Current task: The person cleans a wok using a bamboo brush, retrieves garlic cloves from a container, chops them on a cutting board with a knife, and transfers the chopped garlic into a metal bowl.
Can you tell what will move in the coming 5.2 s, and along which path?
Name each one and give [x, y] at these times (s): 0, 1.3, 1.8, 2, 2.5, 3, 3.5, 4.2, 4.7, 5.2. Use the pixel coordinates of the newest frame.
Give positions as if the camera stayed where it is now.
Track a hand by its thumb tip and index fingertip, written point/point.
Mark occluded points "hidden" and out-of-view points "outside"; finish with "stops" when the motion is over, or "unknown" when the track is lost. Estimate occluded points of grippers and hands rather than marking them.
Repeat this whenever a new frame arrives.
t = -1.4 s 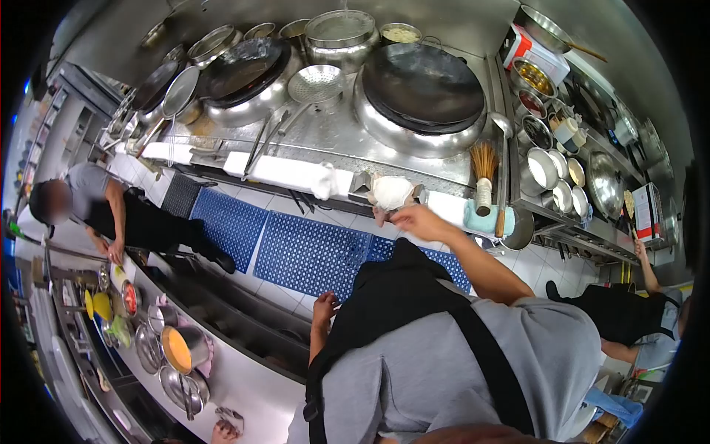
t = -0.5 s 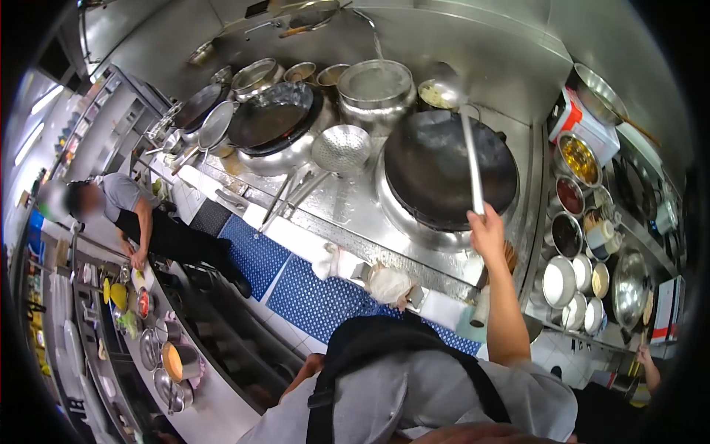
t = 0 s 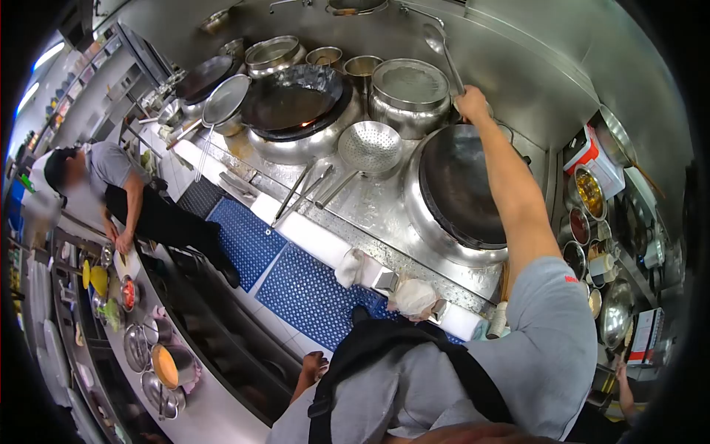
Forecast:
black wok: [466, 186] [466, 186] [466, 186] [466, 186] [466, 186] [466, 186] [483, 185] stops
bamboo wok brush: [501, 305] [501, 305] [501, 305] [501, 305] [501, 305] [501, 305] [568, 256] [546, 156] [512, 168] [474, 196]
long steel ladle with wooden grip: [449, 61] [393, 253] [438, 294] [457, 303] [538, 290] [540, 274] [534, 283] stops
left hand: [330, 361]/[326, 358] [340, 321]/[338, 325] [339, 333]/[337, 334] [333, 338]/[332, 335] [344, 325]/[343, 323] [332, 307]/[330, 313] [482, 247]/[471, 247] [481, 246]/[473, 247] [480, 249]/[473, 250] [478, 245]/[475, 244]
right hand: [457, 96]/[461, 95] [441, 289]/[425, 285] [486, 345]/[471, 340] [485, 370]/[475, 358] [535, 335]/[533, 334] [516, 319]/[532, 306] [556, 303]/[570, 281] [534, 181]/[546, 168] [509, 194]/[516, 186] [488, 223]/[489, 206]

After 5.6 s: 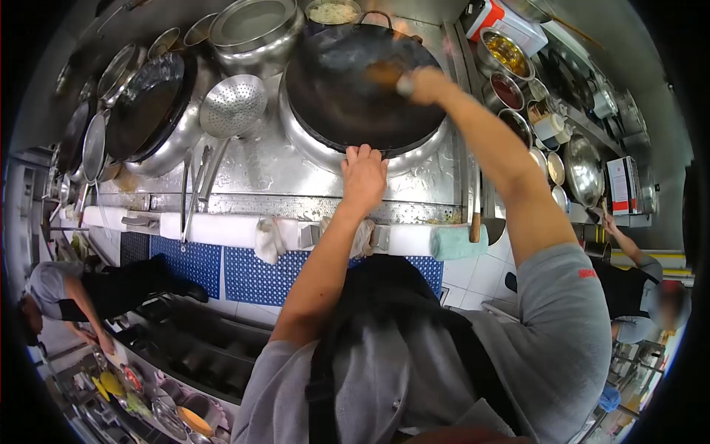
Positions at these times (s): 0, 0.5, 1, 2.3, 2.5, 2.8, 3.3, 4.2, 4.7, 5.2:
black wok: [365, 87] [366, 87] [366, 87] [371, 81] [370, 82] [370, 83] [369, 87] [369, 85] [347, 86] [359, 82]
bamboo wok brush: [393, 78] [379, 90] [358, 118] [363, 111] [430, 61] [365, 125] [434, 72] [355, 95] [463, 148] [452, 193]
left hand: [386, 164]/[379, 158] [370, 271]/[370, 279] [390, 256]/[385, 250] [393, 156]/[382, 164] [392, 156]/[382, 164] [391, 155]/[382, 161] [404, 159]/[390, 164] [397, 159]/[390, 165] [417, 162]/[404, 166] [404, 164]/[391, 166]
right hand: [418, 98]/[412, 84] [403, 115]/[397, 98] [395, 132]/[387, 111] [397, 142]/[392, 120] [456, 91]/[453, 73] [413, 131]/[397, 109] [458, 97]/[449, 74] [387, 123]/[379, 103] [472, 192]/[485, 171] [453, 242]/[465, 222]

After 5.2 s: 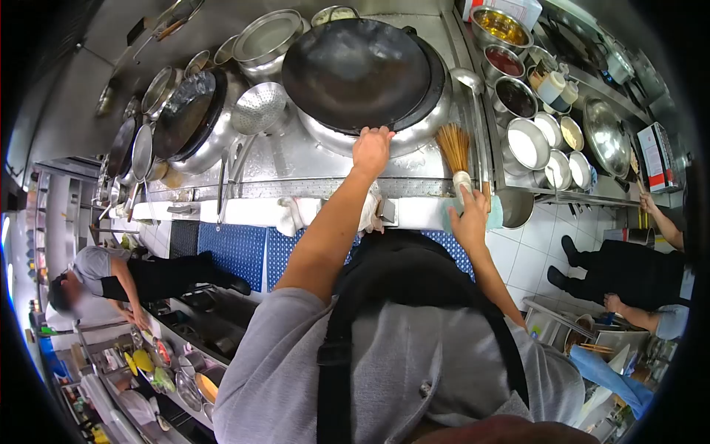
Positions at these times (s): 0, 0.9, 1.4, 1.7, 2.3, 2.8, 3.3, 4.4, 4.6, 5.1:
bamboo wok brush: [457, 164] [459, 169] [459, 169] [459, 169] [459, 169] [459, 169] [459, 169] [459, 161] [458, 161] outside
left hand: [393, 134]/[384, 138] [393, 132]/[385, 136] [365, 256]/[369, 253] [309, 278]/[312, 278] [279, 302]/[281, 299] [280, 287]/[280, 285] [281, 307]/[281, 306] [378, 131]/[372, 134] [390, 132]/[379, 136] [388, 132]/[381, 136]
right hand: [455, 208]/[465, 185] [425, 240]/[418, 231] [416, 265]/[415, 259] [417, 308]/[420, 309] [380, 309]/[381, 311] [379, 325]/[380, 323] [382, 338]/[383, 335] [460, 198]/[474, 179] [454, 197]/[471, 177] [441, 21]/outside

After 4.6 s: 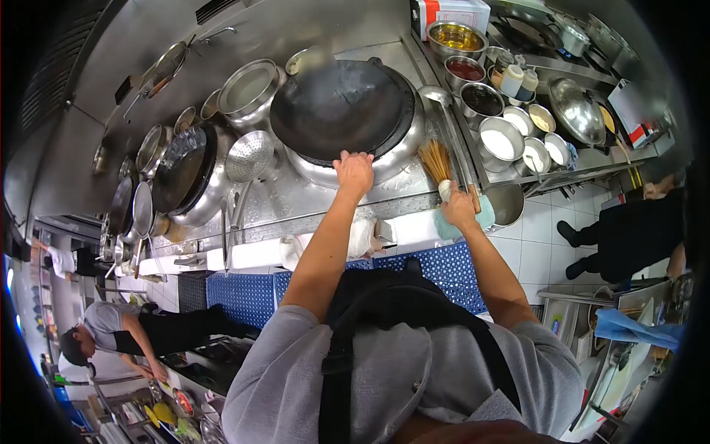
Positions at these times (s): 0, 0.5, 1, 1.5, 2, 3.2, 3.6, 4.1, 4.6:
bamboo wok brush: [440, 172] [379, 19] [358, 123] [376, 87] [361, 53] [307, 133] [332, 117] [435, 97] [444, 178]
left hand: [372, 156]/[363, 162] [370, 157]/[365, 163] [367, 158]/[365, 162] [365, 158]/[363, 163] [363, 157]/[361, 163] [353, 159]/[352, 156] [354, 160]/[355, 164] [371, 157]/[367, 164] [377, 154]/[370, 161]
right hand: [443, 205]/[456, 184] [394, 47]/[396, 17] [378, 126]/[372, 112] [393, 97]/[388, 83] [369, 77]/[371, 63] [331, 143]/[321, 128] [349, 134]/[347, 121] [437, 127]/[448, 106] [428, 226]/[423, 209]

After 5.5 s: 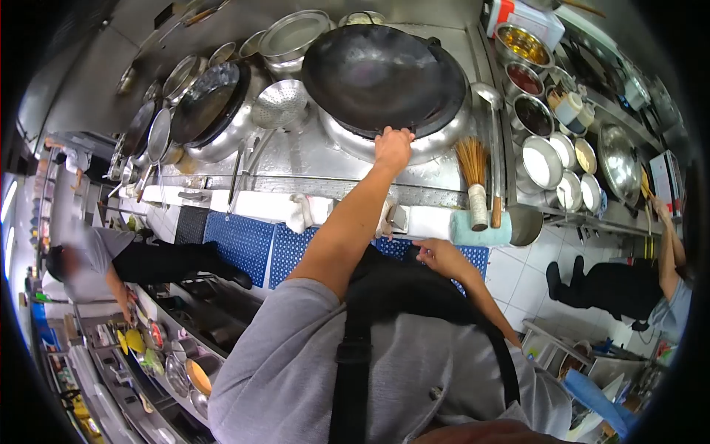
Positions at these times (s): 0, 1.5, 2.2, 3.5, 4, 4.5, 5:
black wok: [375, 78] [376, 76] [362, 83] [375, 80] [375, 80] [383, 80] [372, 78]
bamboo wok brush: [475, 182] [475, 182] [475, 182] [475, 182] [475, 182] [474, 176] [481, 99]
left hand: [413, 136]/[405, 140] [410, 146]/[407, 133] [408, 151]/[405, 146] [409, 139]/[406, 141] stops
right hand: [420, 257]/[417, 244] [406, 249]/[400, 236] [401, 248]/[392, 236] [398, 253]/[393, 241] [412, 249]/[409, 236] [469, 215]/[487, 195] [489, 138]/[500, 114]

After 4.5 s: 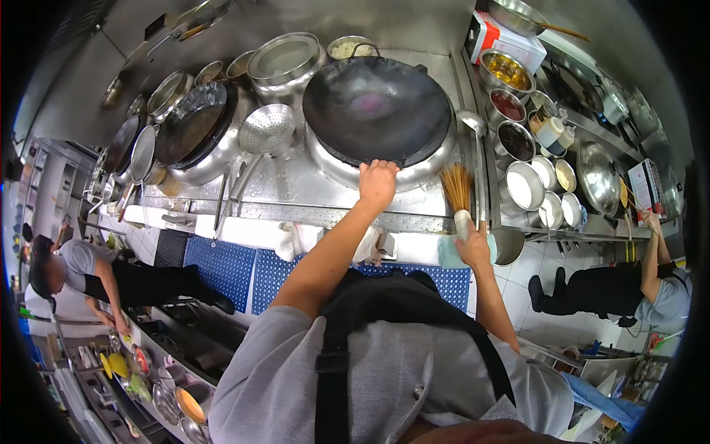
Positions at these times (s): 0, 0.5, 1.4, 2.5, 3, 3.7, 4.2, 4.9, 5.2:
black wok: [376, 110] [365, 108] [356, 106] [358, 105] [371, 107] [370, 107] [373, 105] [377, 110] [363, 104]
bamboo wok brush: [459, 202] [469, 130] [357, 127] [447, 71] [450, 49] [352, 138] [356, 88] [424, 114] [480, 69]
left hand: [395, 169]/[393, 171] [399, 170]/[397, 170] [388, 169]/[388, 170] [389, 166]/[388, 157] [389, 166]/[385, 168] [392, 165]/[385, 170] [389, 167]/[381, 173] [387, 169]/[382, 175] [398, 177]/[390, 180]
right hand: [456, 240]/[473, 219] [480, 169]/[490, 145] [382, 143]/[373, 121] [454, 78]/[454, 69] [455, 67]/[458, 54] [388, 140]/[383, 121] [366, 116]/[371, 99] [438, 131]/[438, 116] [486, 99]/[499, 80]

